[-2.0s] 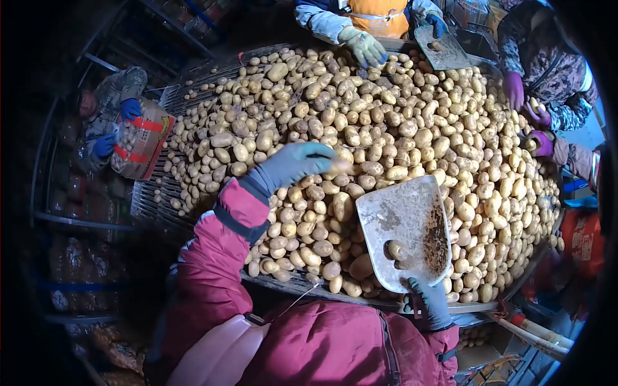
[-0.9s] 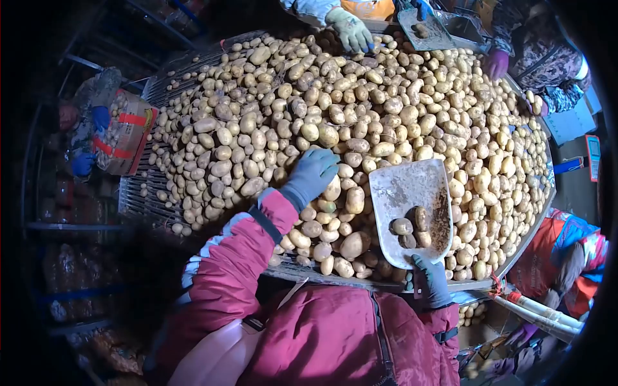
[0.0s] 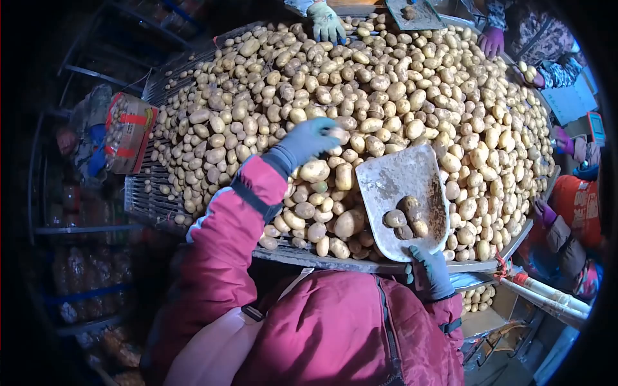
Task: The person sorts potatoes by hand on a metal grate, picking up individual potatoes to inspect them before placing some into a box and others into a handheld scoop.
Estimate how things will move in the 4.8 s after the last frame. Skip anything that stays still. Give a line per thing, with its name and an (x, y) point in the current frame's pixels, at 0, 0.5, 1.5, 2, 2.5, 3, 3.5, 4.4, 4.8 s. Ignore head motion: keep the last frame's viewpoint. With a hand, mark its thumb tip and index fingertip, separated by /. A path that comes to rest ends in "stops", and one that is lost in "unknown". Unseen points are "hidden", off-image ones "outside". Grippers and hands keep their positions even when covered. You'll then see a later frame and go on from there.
white plastic scoop: (403, 201) (405, 200) (442, 211) (469, 227) (467, 219) (478, 232) (477, 227) (455, 189) (459, 200)
round greenish potato: (394, 219) (394, 215) (427, 222) (452, 236) (451, 228) (462, 240) (459, 235) (438, 198) (441, 210)
oblong brown potato: (410, 207) (412, 206) (445, 220) (470, 237) (468, 228) (478, 241) (476, 236) (456, 197) (459, 209)
small tan potato: (337, 135) (416, 184) (458, 202) (484, 224) (482, 211) (493, 229) (489, 223) (470, 185) (473, 199)
left hand: (339, 148)/(340, 131) (307, 178)/(307, 162) (357, 119)/(332, 98) (453, 146)/(436, 113) (360, 162)/(346, 131) (435, 177)/(422, 134) (355, 141)/(357, 128) (282, 192)/(277, 175) (317, 97)/(299, 81)
right hand: (413, 246)/(407, 249) (409, 246)/(403, 247) (431, 256)/(424, 257) (449, 269)/(441, 270) (450, 263)/(444, 265) (456, 272)/(450, 273) (454, 267)/(448, 267) (440, 233)/(434, 235) (439, 244)/(432, 245)

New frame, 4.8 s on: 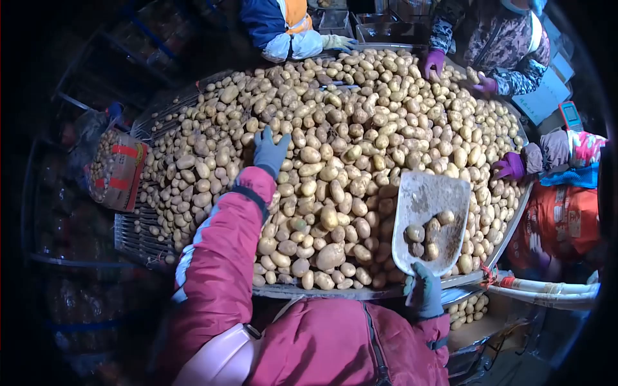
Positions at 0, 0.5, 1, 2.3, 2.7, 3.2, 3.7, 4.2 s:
white plastic scoop: (432, 222) (448, 230) (437, 211) (434, 216) (433, 217) (425, 218) (402, 226) (401, 222)
round greenish potato: (415, 234) (431, 240) (421, 222) (419, 227) (417, 228) (409, 230) (391, 241) (390, 237)
oblong brown potato: (433, 230) (448, 239) (439, 219) (437, 224) (434, 225) (427, 226) (409, 234) (408, 230)
small tan potato: (445, 218) (461, 230) (452, 207) (450, 212) (447, 212) (439, 211) (418, 218) (416, 213)
left hand: (292, 141)/(275, 128) (383, 118)/(366, 101) (355, 134)/(351, 120) (361, 138)/(356, 122) (343, 168)/(341, 152) (330, 159)/(328, 153) (330, 153)/(319, 148) (340, 151)/(335, 146)
right hand: (417, 265)/(410, 267) (429, 272)/(421, 274) (423, 256)/(416, 258) (423, 258)/(416, 260) (420, 261)/(413, 264) (413, 262)/(408, 265) (402, 270)/(399, 272) (402, 265)/(400, 266)

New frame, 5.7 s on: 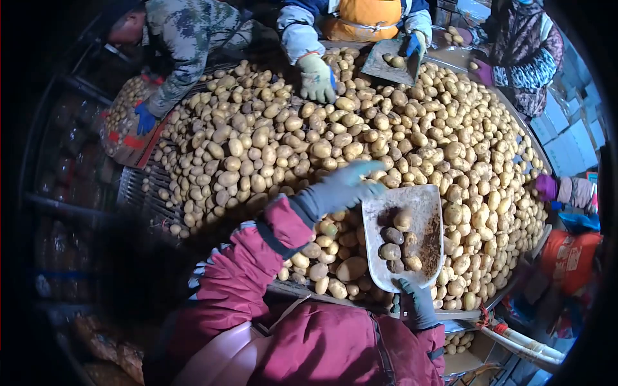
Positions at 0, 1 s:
left hand: (369, 181)/(372, 166) (283, 169)/(276, 153)

